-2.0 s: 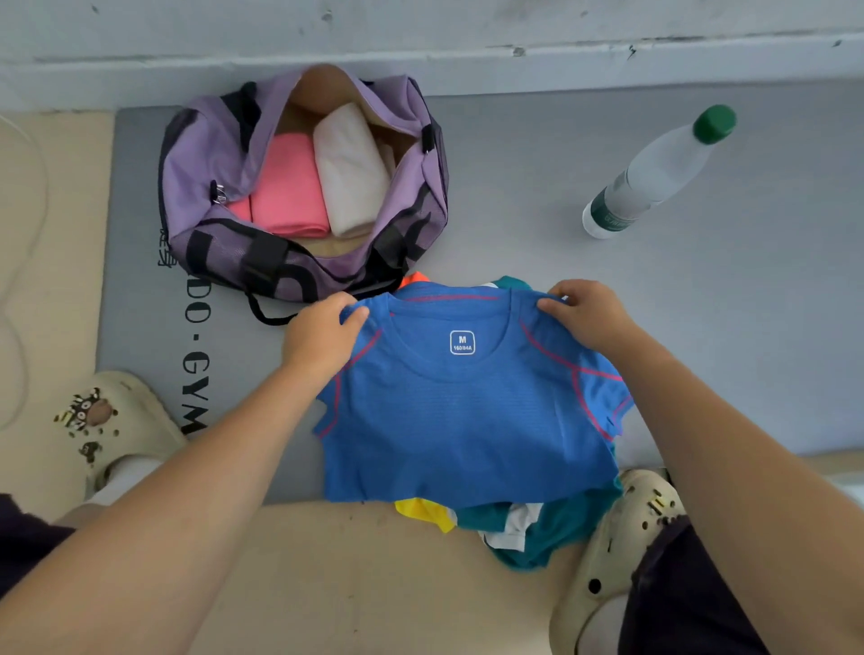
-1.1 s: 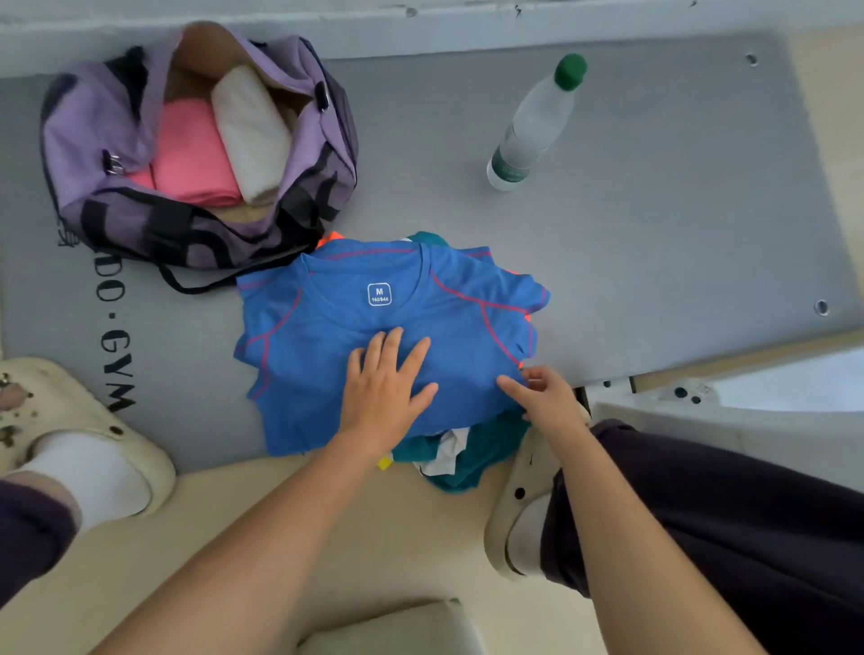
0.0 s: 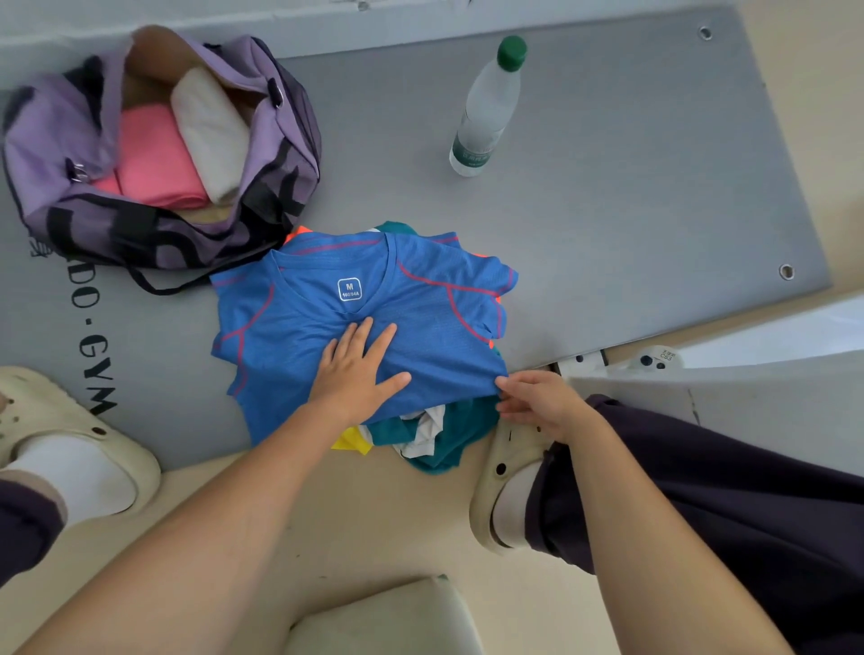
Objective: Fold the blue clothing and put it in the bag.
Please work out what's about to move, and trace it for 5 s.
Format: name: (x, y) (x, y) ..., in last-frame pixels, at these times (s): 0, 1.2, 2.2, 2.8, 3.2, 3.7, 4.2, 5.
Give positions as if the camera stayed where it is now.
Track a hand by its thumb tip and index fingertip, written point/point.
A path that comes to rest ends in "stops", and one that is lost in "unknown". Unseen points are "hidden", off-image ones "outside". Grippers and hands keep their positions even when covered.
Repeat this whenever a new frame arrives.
blue T-shirt: (362, 331) (315, 335) (208, 272) hidden hidden hidden hidden hidden
left hand: (405, 371)/(389, 322) (260, 441)/(262, 440) (123, 292)/(100, 238) unknown
right hand: (496, 382)/(495, 390) (332, 376)/(358, 375) (273, 191)/(281, 197) unknown

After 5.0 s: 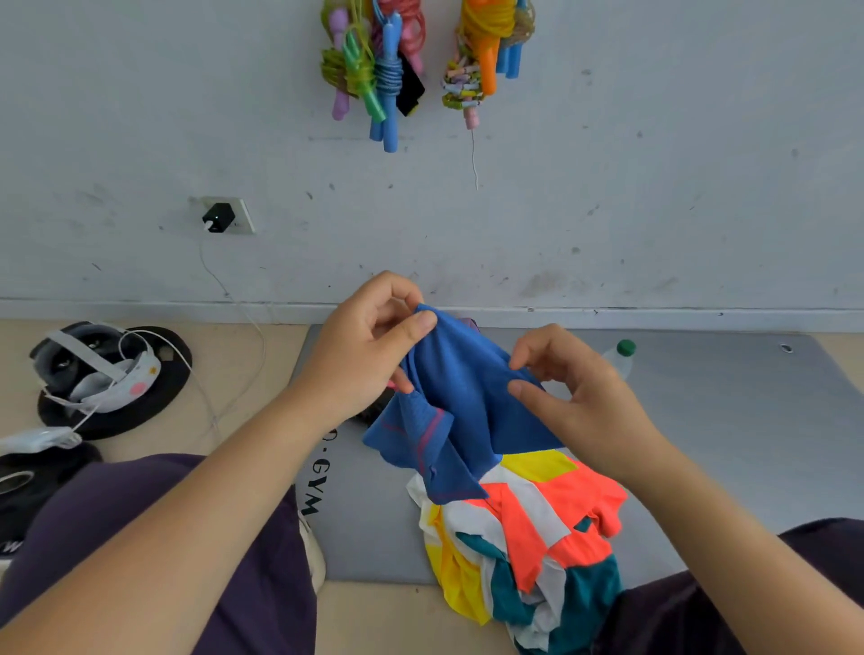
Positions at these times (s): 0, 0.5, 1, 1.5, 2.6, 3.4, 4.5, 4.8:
blue T-shirt: (459, 402) (467, 414) (482, 402) (513, 435) (513, 491) (508, 499) (502, 498) (501, 496)
left hand: (430, 312)/(425, 313) (430, 327)/(440, 321) (406, 347)/(412, 344) (412, 347)/(408, 358) (467, 548)/(457, 545) (468, 479)/(456, 484) (456, 505)/(442, 501) (445, 516)/(430, 515)
right hand: (513, 385)/(512, 365) (524, 410)/(524, 411) (575, 365)/(580, 344) (611, 353)/(621, 374) (557, 566)/(561, 572) (493, 511)/(506, 478) (483, 507)/(503, 480) (485, 507)/(503, 482)

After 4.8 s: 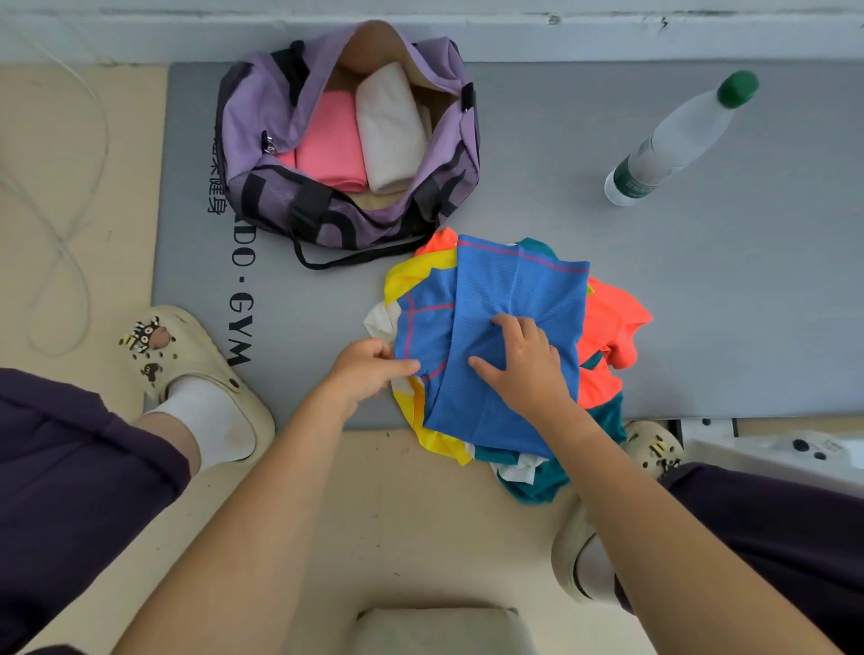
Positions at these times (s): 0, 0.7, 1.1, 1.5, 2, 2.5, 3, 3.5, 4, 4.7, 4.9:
left hand: (417, 367)/(396, 368) (415, 331)/(413, 326) (407, 284)/(439, 312) (446, 326)/(430, 321) (404, 330)/(407, 321) (410, 334)/(405, 320) (448, 325)/(443, 321) (449, 328)/(440, 340) (440, 272)/(434, 275) (424, 349)/(410, 365) (433, 400)/(423, 404)
right hand: (471, 356)/(496, 320) (463, 337)/(476, 318) (448, 313)/(465, 334) (473, 330)/(471, 335) (462, 316)/(459, 313) (472, 332)/(470, 334) (485, 338)/(497, 350) (554, 336)/(566, 336) (545, 271)/(547, 277) (537, 367)/(550, 395) (534, 409)/(544, 425)

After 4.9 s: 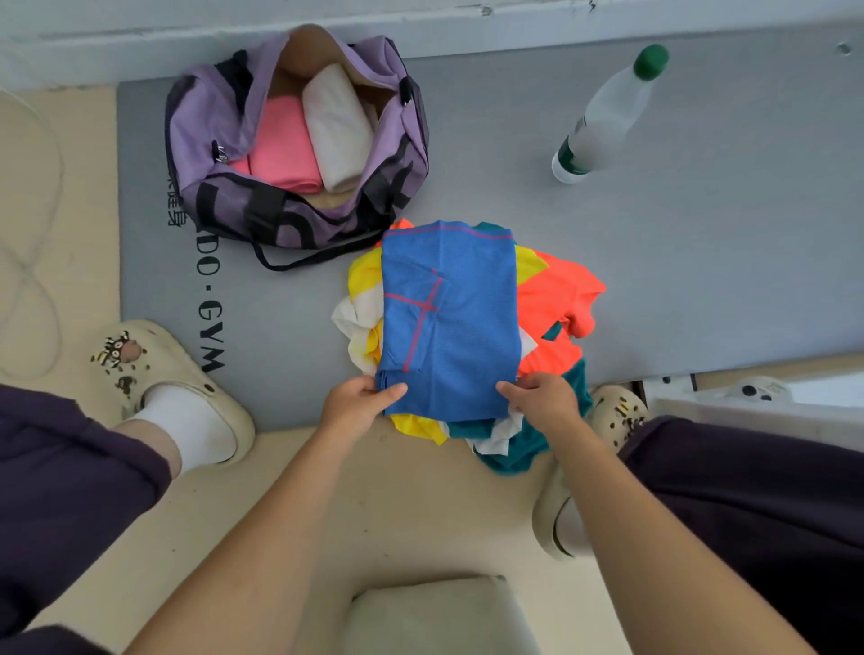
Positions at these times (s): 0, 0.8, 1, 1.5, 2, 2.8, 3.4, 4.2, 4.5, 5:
blue T-shirt: (450, 321) (464, 360) (463, 337) (462, 302) (464, 303) (455, 303) (460, 308) (376, 228) (321, 151) (309, 133)
left hand: (402, 384)/(395, 389) (410, 445)/(391, 415) (419, 395)/(421, 378) (409, 256)/(406, 258) (423, 283)/(400, 311) (418, 293)/(410, 293) (416, 314)/(405, 309) (311, 221)/(313, 212) (278, 138)/(279, 138) (260, 132)/(219, 88)
right hand: (500, 383)/(512, 398) (511, 447)/(515, 446) (528, 382)/(532, 375) (517, 258)/(512, 266) (507, 287)/(521, 297) (486, 290)/(493, 299) (500, 292)/(497, 292) (431, 202)/(423, 200) (338, 108)/(349, 122) (329, 96)/(342, 84)

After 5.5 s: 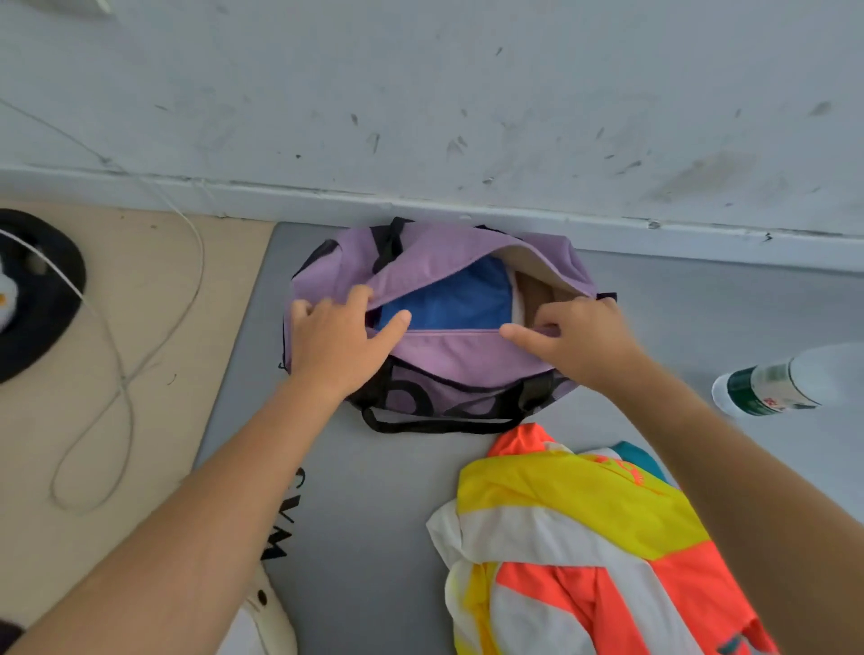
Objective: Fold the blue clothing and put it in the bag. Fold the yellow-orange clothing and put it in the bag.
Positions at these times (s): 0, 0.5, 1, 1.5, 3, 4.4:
yellow-orange zip shirt: (581, 554) (578, 567) (672, 629) hidden outside hidden
left hand: (403, 313)/(371, 302) (544, 520)/(540, 484) (784, 583)/(688, 618) unknown
right hand: (505, 325)/(549, 347) (600, 533)/(615, 507) (758, 520)/(778, 582) unknown

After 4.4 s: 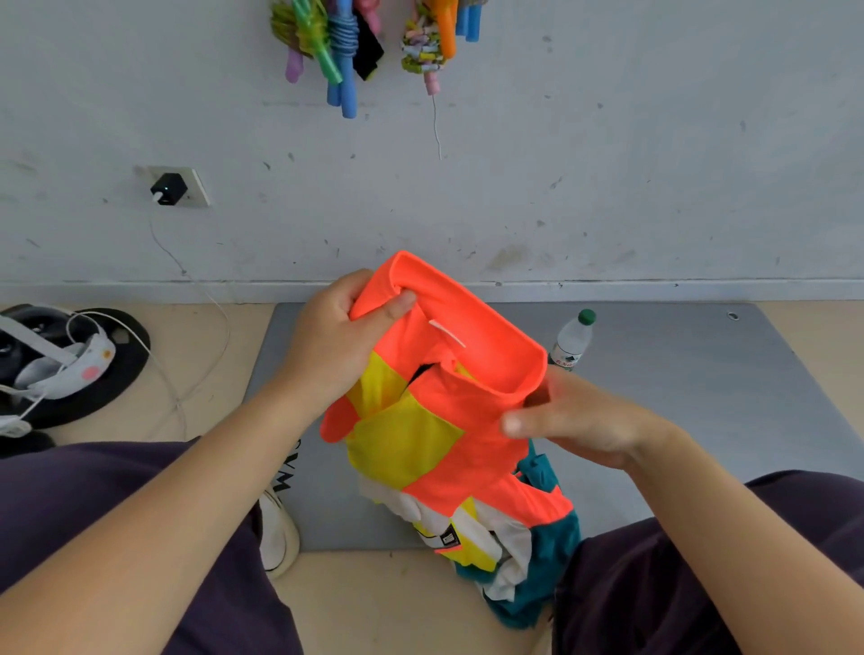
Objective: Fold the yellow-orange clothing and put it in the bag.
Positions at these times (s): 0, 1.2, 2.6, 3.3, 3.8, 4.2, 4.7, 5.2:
yellow-orange zip shirt: (439, 398) (460, 402) (462, 435) (437, 418) (417, 451) (435, 453) (425, 551) (434, 521)
left hand: (411, 291)/(395, 307) (384, 298)/(388, 311) (425, 363)/(426, 376) (367, 345)/(336, 337) (307, 388)/(253, 389) (297, 272)/(279, 295) (375, 460)/(361, 461) (344, 473)/(333, 485)
right hand: (488, 423)/(456, 381) (570, 316)/(571, 345) (546, 403)/(507, 396) (568, 369)/(575, 368) (567, 368)/(552, 370) (552, 259)/(547, 286) (491, 443)/(503, 445) (515, 448)/(522, 451)

